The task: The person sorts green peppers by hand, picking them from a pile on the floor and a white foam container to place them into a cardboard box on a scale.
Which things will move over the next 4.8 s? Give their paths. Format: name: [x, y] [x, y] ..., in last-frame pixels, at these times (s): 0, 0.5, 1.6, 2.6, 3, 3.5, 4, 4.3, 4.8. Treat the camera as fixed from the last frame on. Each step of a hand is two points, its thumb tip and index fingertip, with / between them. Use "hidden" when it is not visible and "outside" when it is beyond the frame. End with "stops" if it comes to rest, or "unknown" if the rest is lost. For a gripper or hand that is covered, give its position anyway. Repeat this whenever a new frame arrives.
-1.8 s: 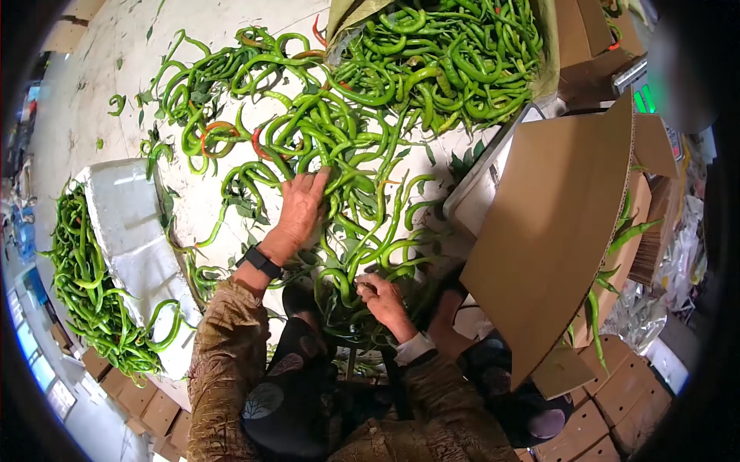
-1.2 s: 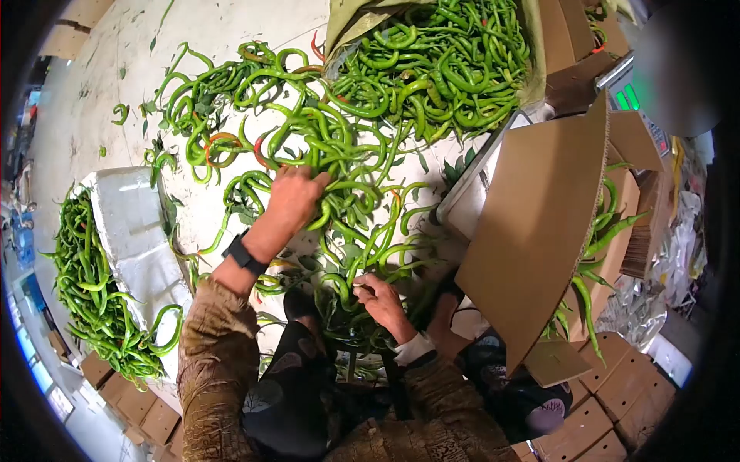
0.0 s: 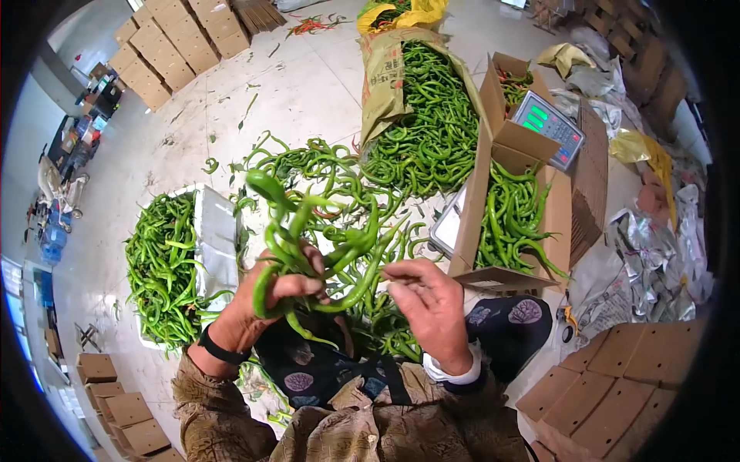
bunch of long green peppers: [308, 254] [394, 346] [379, 331] [358, 332] [369, 325] [360, 329] [403, 320] [397, 325] [371, 324]
long green pepper: hidden hidden [451, 299] [474, 273] hidden hidden hidden hidden hidden
left hand: [316, 284]/[318, 271] [381, 368]/[391, 353] [339, 354]/[343, 339] [341, 338]/[347, 320] [347, 343]/[354, 320] [358, 358]/[358, 342] [359, 342]/[359, 324] [356, 321]/[361, 308] [365, 338]/[373, 296]
right hand: [397, 281]/[390, 266] [406, 302]/[389, 292] [449, 316]/[441, 305] [467, 315]/[468, 311] [399, 336]/[394, 330] [417, 343]/[414, 322] [431, 312]/[409, 303] [422, 325]/[413, 314] [414, 337]/[416, 322]

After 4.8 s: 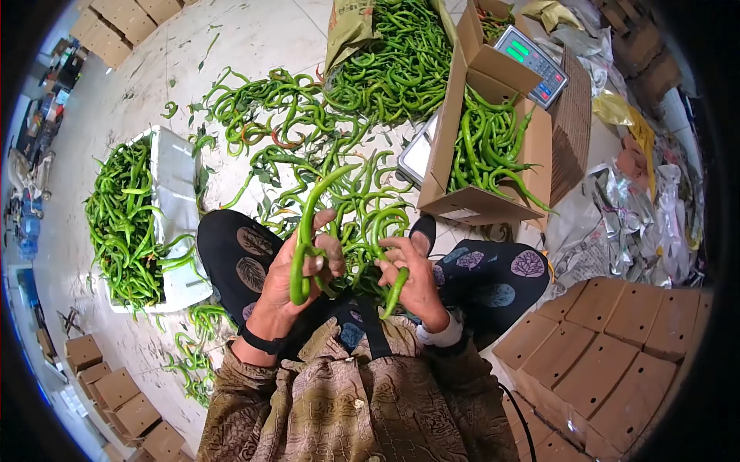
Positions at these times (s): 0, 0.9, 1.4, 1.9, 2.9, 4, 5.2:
bunch of long green peppers: [330, 248] [367, 251] [395, 248] [467, 205] [425, 234] [520, 158] hidden
tangle of curly green peppers: hidden [373, 210] [373, 210] [373, 210] [373, 210] [373, 210] [349, 210]
left hand: [320, 262]/[331, 214] [361, 267]/[351, 227] [293, 220]/[298, 214] [347, 259]/[347, 244] [399, 229]/[395, 209] [211, 212]/[217, 195] [330, 182]/[345, 165]
right hand: [382, 267]/[383, 248] [382, 269]/[378, 252] [404, 247]/[416, 212] [485, 203]/[471, 181] [441, 247]/[439, 234] [552, 167]/[563, 155] [378, 285]/[391, 271]

